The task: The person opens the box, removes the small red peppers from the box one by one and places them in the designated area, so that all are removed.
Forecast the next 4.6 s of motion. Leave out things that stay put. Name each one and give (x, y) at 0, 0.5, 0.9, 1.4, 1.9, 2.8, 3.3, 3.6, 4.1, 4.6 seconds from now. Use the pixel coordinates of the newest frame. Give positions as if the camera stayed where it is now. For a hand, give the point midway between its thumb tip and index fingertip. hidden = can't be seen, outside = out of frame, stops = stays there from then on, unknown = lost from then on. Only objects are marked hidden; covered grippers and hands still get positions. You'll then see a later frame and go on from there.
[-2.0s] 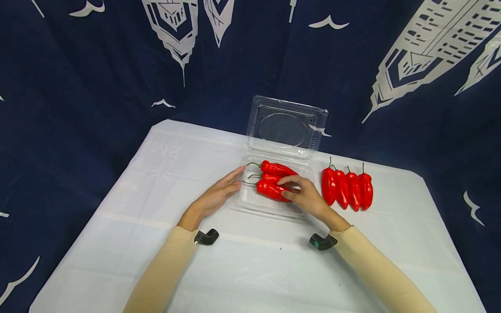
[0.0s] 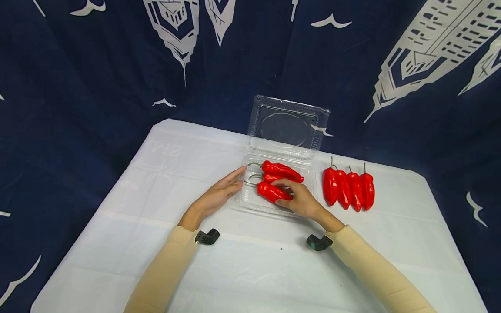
red pepper: (276, 194) (276, 192) (281, 182) (301, 175) (318, 185) (342, 214) (340, 224) (340, 229) (340, 232) (337, 234)
right hand: (279, 194) (280, 192) (286, 182) (306, 172) (325, 178) (350, 207) (349, 217) (348, 222) (348, 224) (344, 224)

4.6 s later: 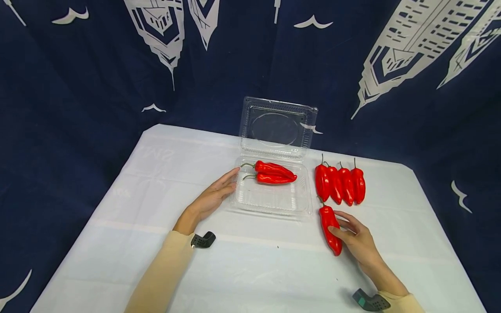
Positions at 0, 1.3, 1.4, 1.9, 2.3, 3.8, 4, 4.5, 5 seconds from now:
right hand: (337, 219) (336, 220) (336, 220) (336, 220) (336, 219) (342, 201) (336, 197) (315, 183) (292, 167)

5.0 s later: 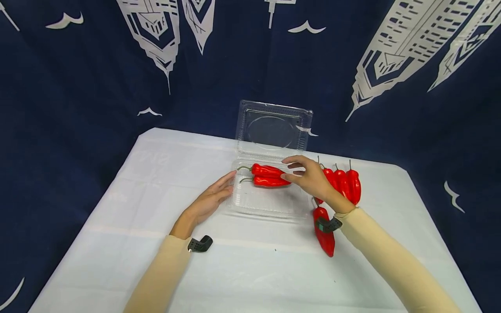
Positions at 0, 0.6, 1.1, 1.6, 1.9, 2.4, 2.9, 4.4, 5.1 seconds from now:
red pepper: (271, 171) (271, 171) (270, 175) (270, 182) (270, 183) (270, 183) (269, 183) (276, 179) (301, 180)
right hand: (288, 170) (276, 171) (274, 173) (272, 180) (270, 183) (269, 183) (268, 183) (276, 178) (303, 176)

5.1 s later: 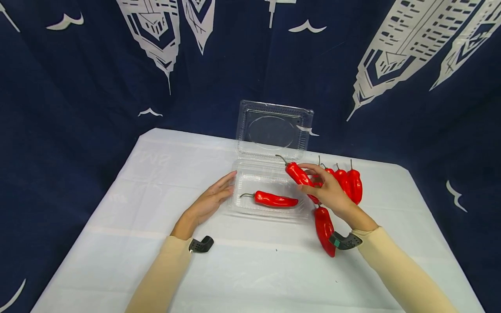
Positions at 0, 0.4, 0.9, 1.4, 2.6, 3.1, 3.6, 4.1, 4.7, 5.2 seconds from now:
red pepper: (302, 180) (319, 186) (336, 198) (340, 209) (343, 224) (342, 224) stops
right hand: (304, 176) (322, 179) (339, 191) (344, 200) (345, 217) (345, 218) (346, 219) (351, 211) (347, 197) (327, 193)

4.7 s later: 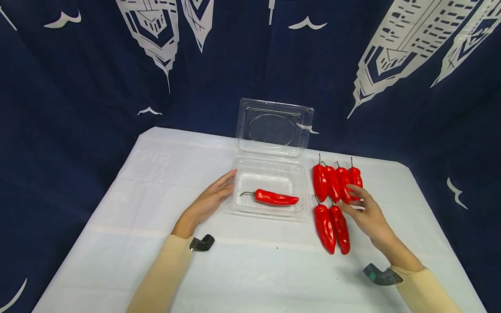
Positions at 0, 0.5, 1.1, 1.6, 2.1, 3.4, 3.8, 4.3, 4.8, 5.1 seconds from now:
right hand: (348, 195) (327, 191) (302, 193) (284, 194) (277, 196) (272, 198) (271, 199) (270, 199) (272, 196) (275, 190)

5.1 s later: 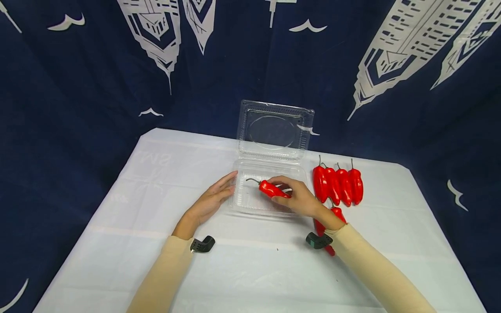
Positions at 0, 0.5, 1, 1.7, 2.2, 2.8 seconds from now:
red pepper: (278, 193) (291, 187) (313, 198) (351, 216) (360, 228) (355, 233)
right hand: (275, 191) (288, 184) (311, 192) (350, 205) (363, 214) (359, 219)

